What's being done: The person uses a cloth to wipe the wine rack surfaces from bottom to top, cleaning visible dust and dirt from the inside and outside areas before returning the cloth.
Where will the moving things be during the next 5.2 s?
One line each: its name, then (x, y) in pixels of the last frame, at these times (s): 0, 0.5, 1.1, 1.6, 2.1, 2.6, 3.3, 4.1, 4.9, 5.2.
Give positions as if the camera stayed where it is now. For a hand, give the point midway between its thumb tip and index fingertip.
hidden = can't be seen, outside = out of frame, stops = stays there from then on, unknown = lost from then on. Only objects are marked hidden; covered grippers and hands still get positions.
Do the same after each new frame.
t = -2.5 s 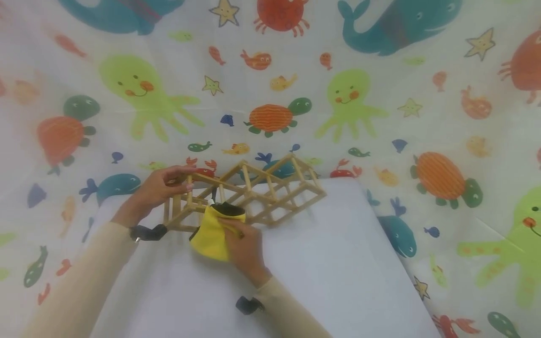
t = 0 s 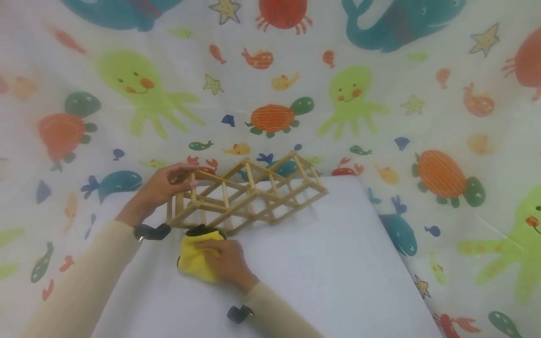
yellow cloth with dark trim: (200, 253) (204, 232) (195, 229) (194, 228) (180, 242) (171, 253) (188, 250) (188, 251) (209, 251) (220, 252)
right hand: (195, 250) (205, 227) (185, 230) (190, 226) (168, 244) (173, 244) (191, 243) (193, 241) (215, 242) (225, 240)

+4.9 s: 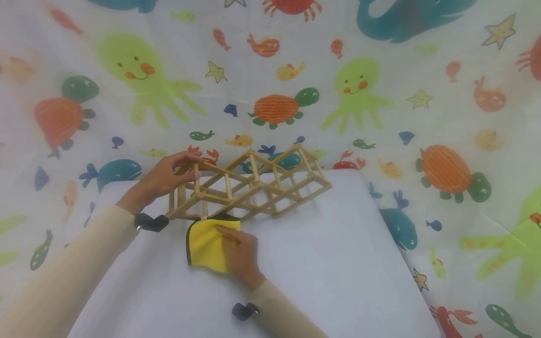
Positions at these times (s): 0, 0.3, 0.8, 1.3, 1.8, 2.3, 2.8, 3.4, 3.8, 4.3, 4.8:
yellow cloth with dark trim: (211, 243) (221, 245) (208, 244) (213, 244) (224, 246) (233, 229) (240, 227) (271, 222) (264, 220) (257, 225) (238, 234)
right hand: (217, 234) (227, 232) (211, 233) (217, 234) (232, 235) (240, 218) (244, 218) (277, 214) (269, 213) (261, 218) (243, 225)

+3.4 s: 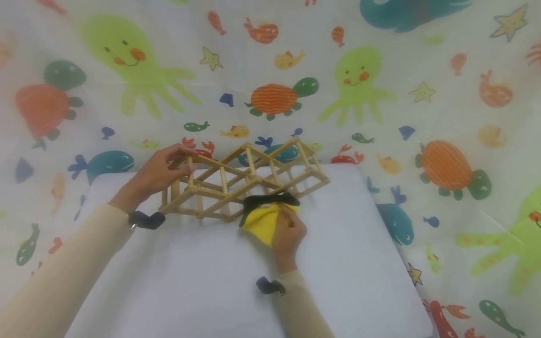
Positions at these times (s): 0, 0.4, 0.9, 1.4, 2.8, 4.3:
yellow cloth with dark trim: (267, 217) (260, 215) (253, 220) (233, 229) (214, 238) (251, 227)
right hand: (273, 210) (265, 208) (257, 213) (238, 220) (216, 228) (258, 218)

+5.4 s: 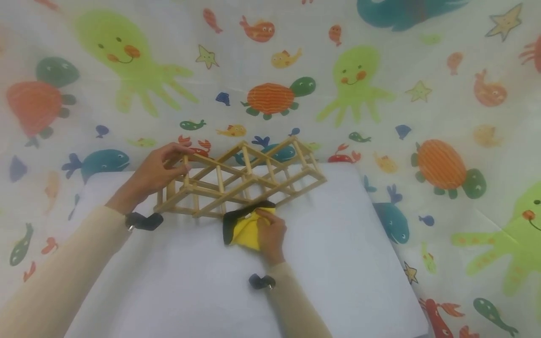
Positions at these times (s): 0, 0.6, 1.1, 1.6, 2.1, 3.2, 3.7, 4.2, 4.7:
yellow cloth with dark trim: (246, 225) (286, 216) (280, 213) (268, 223) (273, 222) (248, 242) (290, 217) (324, 168) (333, 139)
right hand: (255, 216) (296, 209) (286, 206) (279, 211) (277, 213) (251, 235) (293, 208) (331, 154) (338, 130)

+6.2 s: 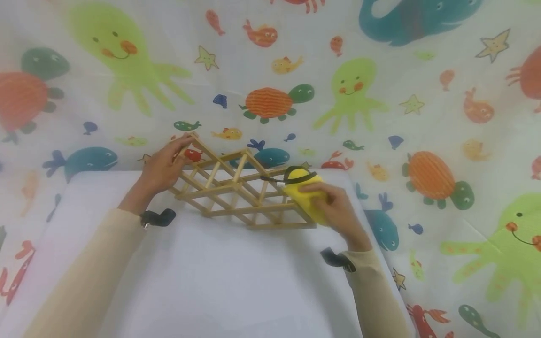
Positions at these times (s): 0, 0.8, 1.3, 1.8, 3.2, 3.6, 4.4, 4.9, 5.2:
yellow cloth with dark trim: (305, 192) (304, 187) (306, 209) (339, 206) (320, 197) (320, 215) (313, 179) (316, 187) (312, 176)
right hand: (304, 190) (301, 188) (313, 222) (345, 196) (321, 193) (321, 217) (310, 173) (320, 180) (309, 168)

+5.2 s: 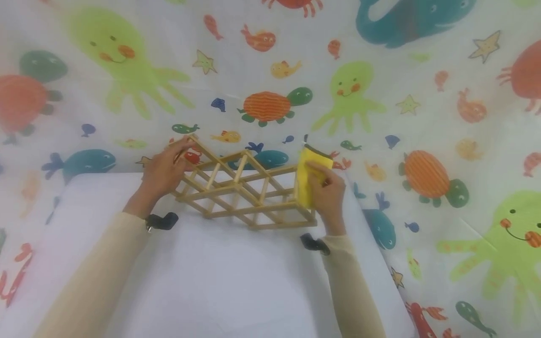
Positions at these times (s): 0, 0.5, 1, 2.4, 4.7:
yellow cloth with dark trim: (312, 177) (317, 186) (312, 184) (301, 211) hidden
right hand: (309, 170) (319, 179) (311, 180) (308, 204) unknown

